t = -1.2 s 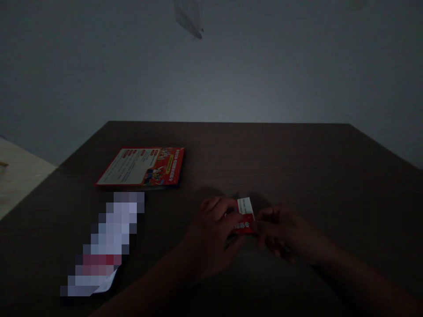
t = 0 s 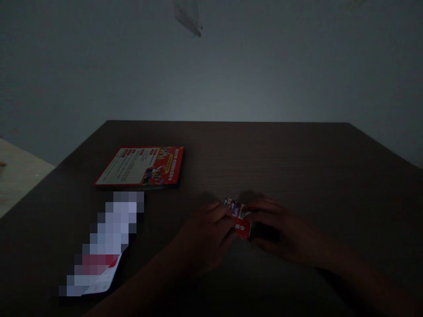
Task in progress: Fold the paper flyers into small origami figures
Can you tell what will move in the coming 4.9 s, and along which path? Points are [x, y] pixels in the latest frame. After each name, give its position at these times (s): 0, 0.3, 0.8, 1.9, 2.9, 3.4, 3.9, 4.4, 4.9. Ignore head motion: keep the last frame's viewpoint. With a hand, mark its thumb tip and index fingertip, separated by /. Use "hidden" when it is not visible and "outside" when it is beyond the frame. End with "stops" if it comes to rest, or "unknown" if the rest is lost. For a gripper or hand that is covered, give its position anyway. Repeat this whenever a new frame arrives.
folded red and white paper flyer: [238, 218] [238, 218] [237, 219] [239, 222] [242, 226] stops
left hand: [236, 234]/[242, 232] [234, 229]/[242, 225] [223, 228]/[222, 229] [222, 223]/[222, 225] [226, 218]/[221, 224] stops
right hand: [256, 240]/[243, 226] [253, 229]/[242, 224] [253, 226]/[240, 222] [252, 223]/[247, 221] [249, 213]/[254, 222] stops

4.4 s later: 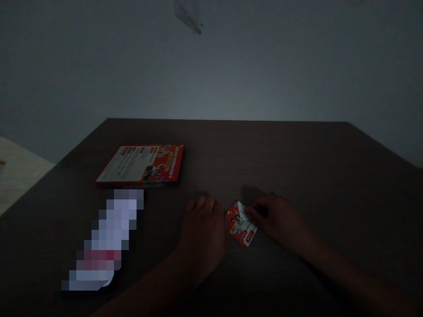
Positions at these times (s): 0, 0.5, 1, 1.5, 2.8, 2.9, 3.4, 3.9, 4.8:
left hand: [226, 215]/[222, 220] [227, 214]/[222, 219] [231, 214]/[234, 209] [237, 215]/[239, 206] stops
right hand: [248, 208]/[251, 218] [247, 208]/[252, 218] [247, 207]/[251, 217] [246, 207]/[253, 217] [247, 213]/[257, 221] [246, 213]/[256, 221] [250, 214]/[258, 222] [251, 214]/[259, 225] [259, 216]/[261, 224]

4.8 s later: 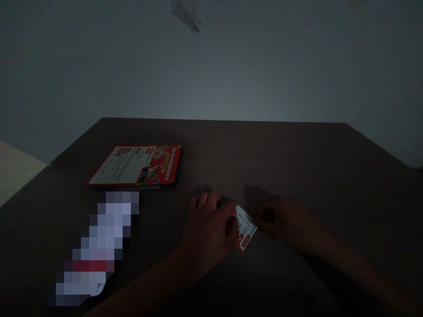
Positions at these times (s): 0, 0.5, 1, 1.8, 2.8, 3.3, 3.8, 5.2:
left hand: [233, 221]/[238, 210] [234, 220]/[237, 208] [234, 221]/[238, 208] [230, 222]/[237, 206] [219, 221]/[236, 205] [214, 223]/[237, 205] [212, 218]/[232, 203] [222, 218]/[230, 215]
right hand: [258, 220]/[259, 228] [262, 222]/[262, 227] [258, 218]/[256, 222] [243, 220]/[245, 220] [244, 220]/[245, 220] [243, 220]/[245, 220] [243, 220]/[245, 220] [261, 226]/[251, 224]

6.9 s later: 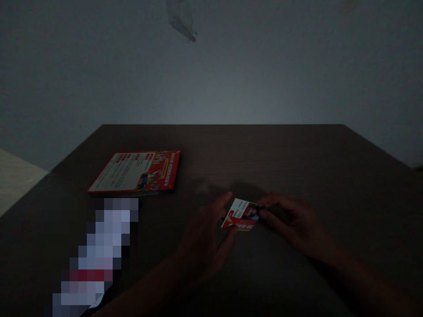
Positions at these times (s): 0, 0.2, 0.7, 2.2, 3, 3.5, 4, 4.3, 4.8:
folded red and white paper flyer: [241, 215] [244, 218] [248, 227] [237, 216] stops
left hand: [231, 229]/[229, 197] [235, 237]/[235, 201] [240, 239]/[249, 228] [228, 228]/[229, 228] [226, 221]/[222, 225] stops
right hand: [263, 215]/[257, 211] [263, 211]/[255, 207] [261, 210]/[259, 206] [254, 228]/[244, 227] [253, 221]/[252, 226] [252, 219]/[252, 223] [252, 219]/[248, 217] [252, 219]/[240, 212] [251, 223]/[238, 210]

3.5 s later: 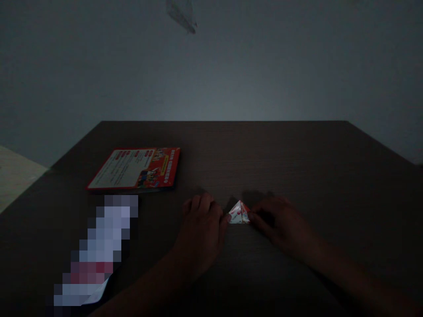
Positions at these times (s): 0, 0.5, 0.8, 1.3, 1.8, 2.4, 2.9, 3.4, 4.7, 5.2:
left hand: [227, 217]/[222, 220] [225, 215]/[221, 220] [227, 216]/[222, 221] [226, 216]/[221, 222] [227, 215]/[221, 221] [228, 214]/[221, 222] [227, 214]/[222, 221] [228, 214]/[221, 221] [229, 220]/[222, 221] [220, 221]/[220, 222]
right hand: [252, 217]/[253, 221] [253, 217]/[248, 215] [252, 217]/[240, 210] [252, 221]/[238, 208] [248, 221]/[238, 208] [244, 220]/[238, 207] [246, 220]/[240, 211] [245, 219]/[238, 206] [246, 219]/[239, 209] [245, 219]/[239, 210]

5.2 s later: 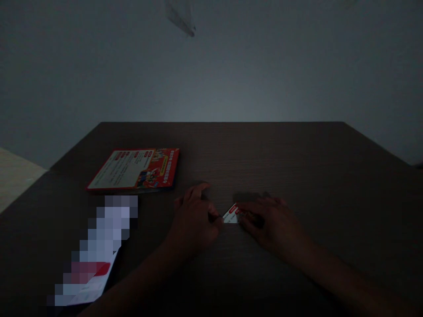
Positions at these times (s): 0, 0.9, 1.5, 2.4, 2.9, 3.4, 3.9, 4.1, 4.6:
folded red and white paper flyer: [233, 214] [236, 211] [238, 212] [238, 212] [240, 212] stops
left hand: [218, 220]/[218, 221] [236, 236]/[245, 228] [236, 236]/[241, 232] [237, 238]/[245, 230] [236, 238]/[246, 229] [237, 239]/[246, 230] [237, 238]/[246, 229] [237, 232]/[244, 226] [237, 221]/[245, 215]
right hand: [243, 218]/[237, 209] [243, 217]/[236, 209] [246, 218]/[236, 207] [249, 217]/[240, 209] [249, 218]/[244, 206] [252, 218]/[246, 206] [262, 222]/[249, 211] [260, 222]/[249, 215] [257, 223]/[253, 214]

